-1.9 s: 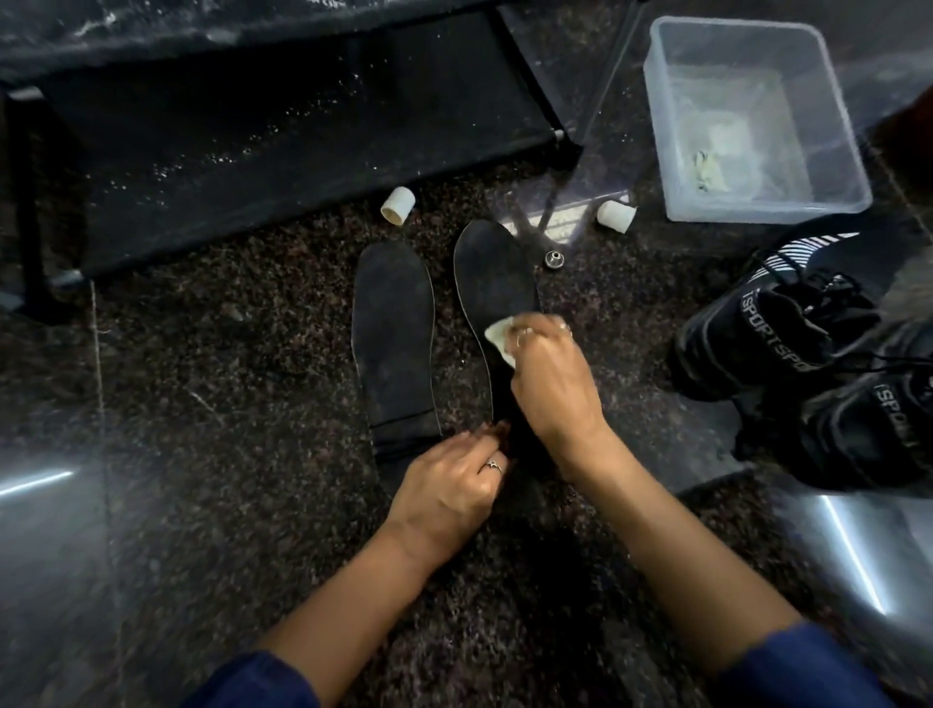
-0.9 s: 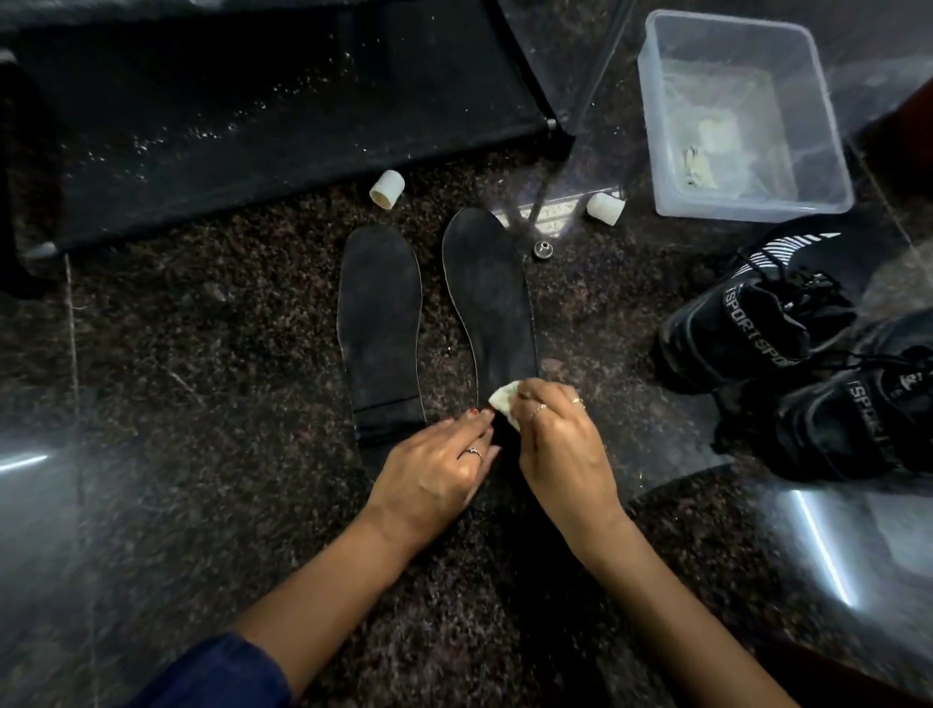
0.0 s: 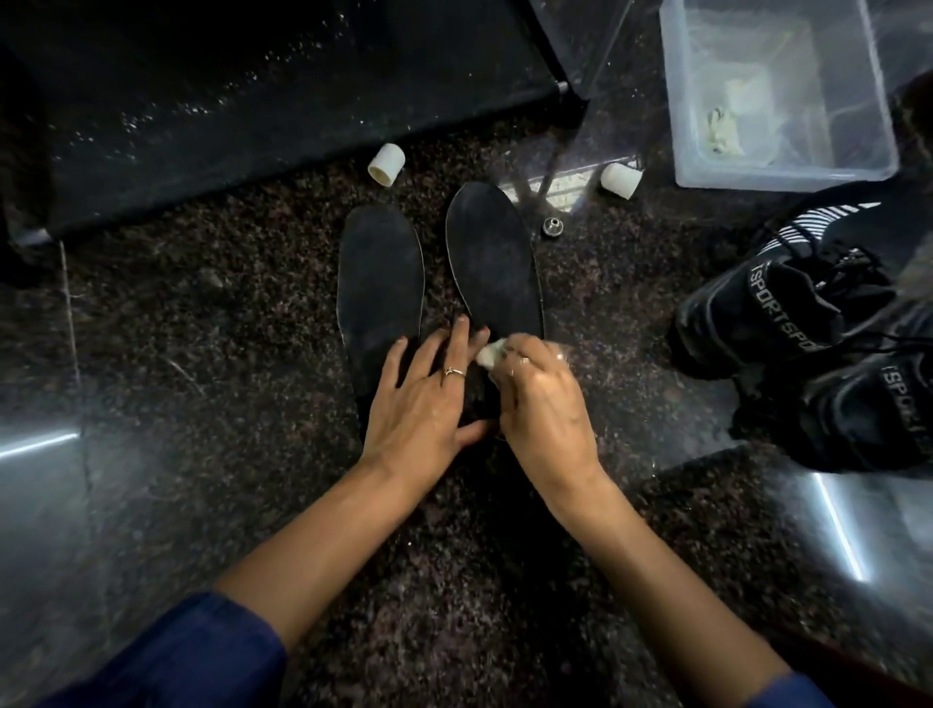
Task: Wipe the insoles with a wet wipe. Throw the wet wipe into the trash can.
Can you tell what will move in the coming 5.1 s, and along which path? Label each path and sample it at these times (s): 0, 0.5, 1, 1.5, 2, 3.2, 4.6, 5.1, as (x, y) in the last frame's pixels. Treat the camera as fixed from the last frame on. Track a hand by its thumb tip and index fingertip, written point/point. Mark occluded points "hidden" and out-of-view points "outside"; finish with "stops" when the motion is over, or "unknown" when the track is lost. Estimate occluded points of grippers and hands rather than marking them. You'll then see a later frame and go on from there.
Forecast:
white wet wipe: (490, 355) (518, 337) (512, 327) (515, 302) (520, 281) (507, 367) hidden hidden
left hand: (494, 412)/(477, 311) (514, 422)/(480, 314) stops
right hand: (512, 382)/(495, 371) (537, 350)/(530, 348) (542, 343)/(529, 342) (546, 319)/(535, 320) (546, 287)/(537, 289) (521, 374)/(523, 382) unknown

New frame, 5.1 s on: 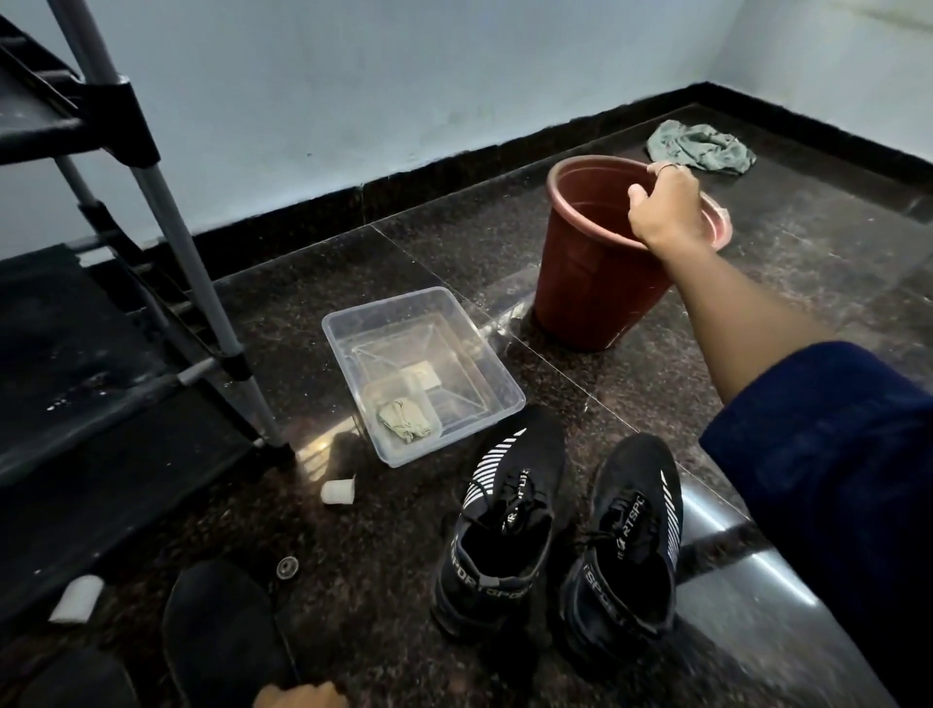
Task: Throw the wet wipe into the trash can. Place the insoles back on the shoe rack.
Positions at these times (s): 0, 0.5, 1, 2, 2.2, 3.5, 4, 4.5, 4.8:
black insole: (80, 683) (80, 683) (80, 683) outside outside outside hidden hidden hidden
black insole: (229, 642) (229, 642) (229, 642) (236, 685) (228, 698) outside hidden hidden outside

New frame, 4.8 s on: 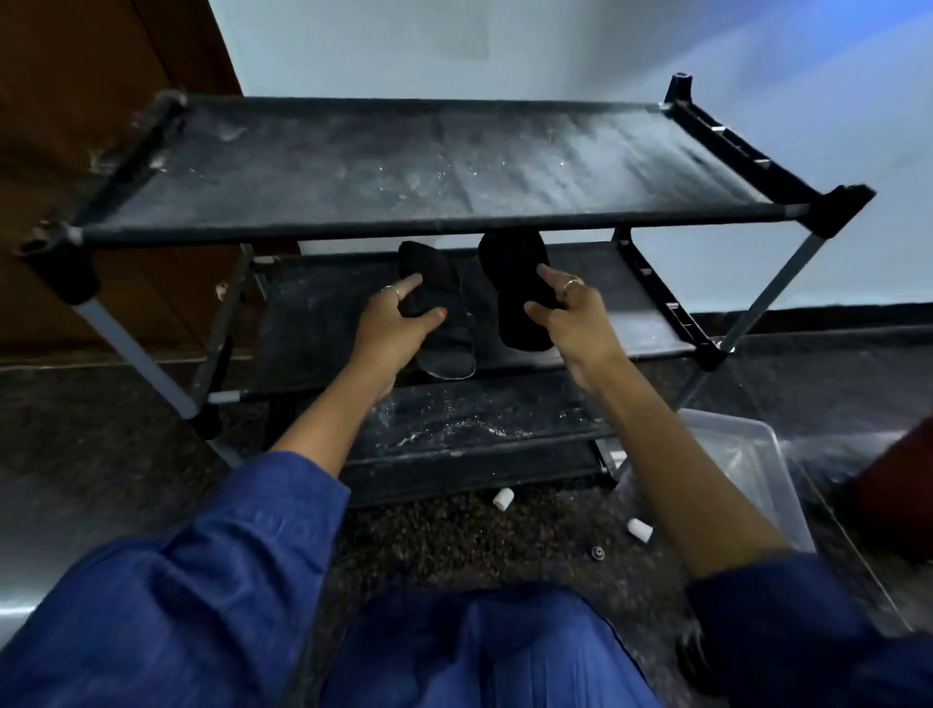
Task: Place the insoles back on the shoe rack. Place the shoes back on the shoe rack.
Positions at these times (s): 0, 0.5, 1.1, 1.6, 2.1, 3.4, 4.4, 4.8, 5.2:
black insole: (519, 288) (501, 295) (507, 303) stops
black sports shoe: (746, 650) (746, 650) (746, 650) (746, 650) (746, 650) (783, 694) (600, 104) (381, 106) (394, 105)
black sports shoe: outside outside outside outside outside (850, 680) (839, 136) (555, 95) (496, 127)
left hand: (445, 310)/(420, 271) (445, 332)/(415, 299) (630, 516)/(618, 436) (755, 689)/(774, 625) (737, 676)/(766, 636) outside/(764, 672) (610, 178)/(558, 124) (374, 109)/(354, 95) (377, 100)/(363, 82)
right hand: (528, 306)/(540, 268) (506, 331)/(519, 299) (749, 582)/(742, 565) outside outside outside outside (611, 99)/(625, 87) (548, 119)/(548, 92)

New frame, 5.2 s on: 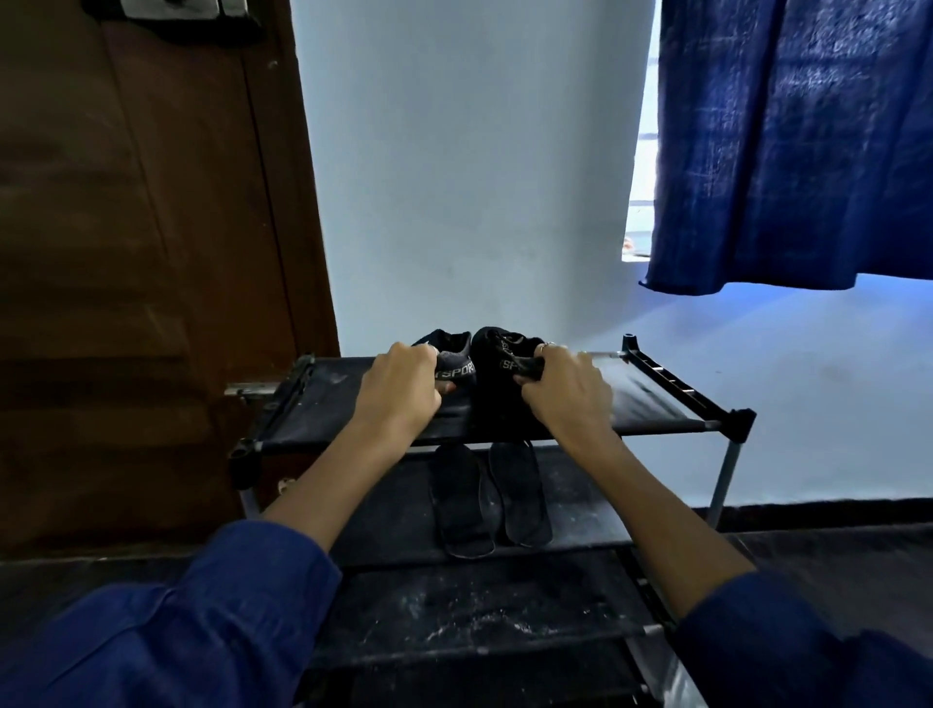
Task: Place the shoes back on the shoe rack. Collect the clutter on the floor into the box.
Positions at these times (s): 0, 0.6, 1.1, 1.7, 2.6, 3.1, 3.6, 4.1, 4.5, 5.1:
left hand: (438, 374)/(431, 365) (446, 377)/(436, 348) (496, 438)/(446, 366) outside/(586, 676) outside outside outside outside outside/(721, 704) (748, 707)/(765, 699)
right hand: (532, 379)/(531, 365) (525, 378)/(537, 360) (564, 409)/(577, 370) (732, 699)/(723, 701) outside outside outside outside outside outside

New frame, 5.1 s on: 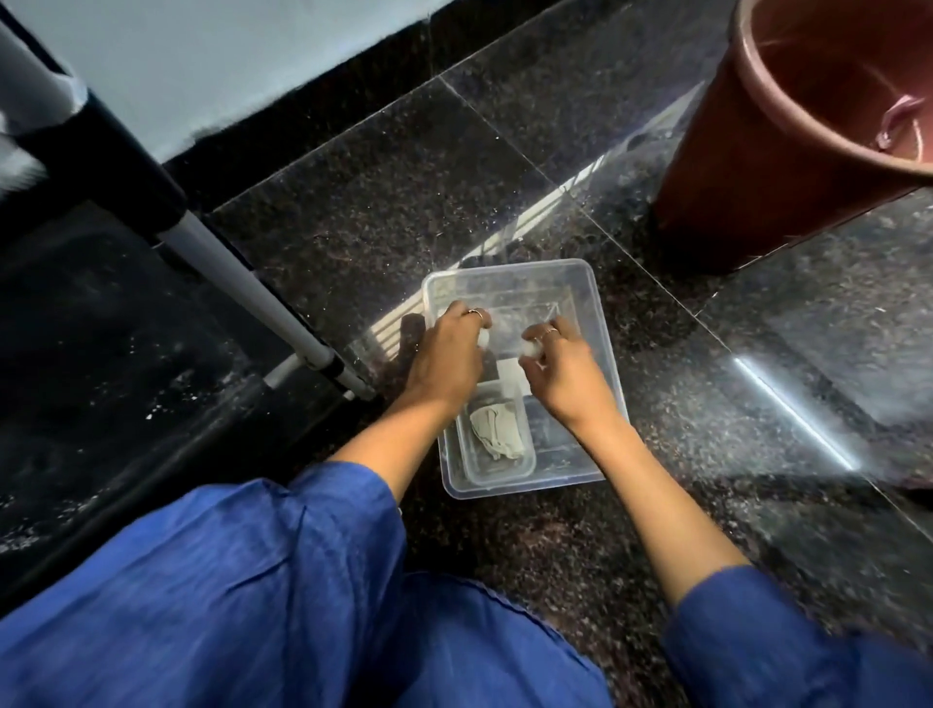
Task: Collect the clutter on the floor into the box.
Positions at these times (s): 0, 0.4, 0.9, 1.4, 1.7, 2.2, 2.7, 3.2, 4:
small white plastic cap: (483, 339) (474, 347) (464, 350) stops
small round metal piece: (388, 514) (388, 514) (388, 514) (388, 514) (454, 469) (560, 396) stops
clear plastic box: (522, 380) (522, 380) (522, 380) (522, 380) (522, 380) (522, 380) (522, 380) (522, 380) (462, 279)
left hand: (473, 344)/(492, 320) (456, 340)/(467, 341) (368, 458)/(379, 430) (329, 562)/(314, 499) (331, 559)/(314, 500) (336, 562)/(316, 496) (321, 539)/(312, 499) (371, 566)/(320, 513) (374, 549)/(344, 527)
right hand: (526, 359)/(525, 340) (517, 352)/(522, 336) (426, 538)/(424, 522) (381, 527)/(378, 513) (377, 526)/(368, 504) (563, 412)/(561, 397) (569, 415)/(556, 402) (600, 465)/(657, 463) (524, 344)/(525, 335)

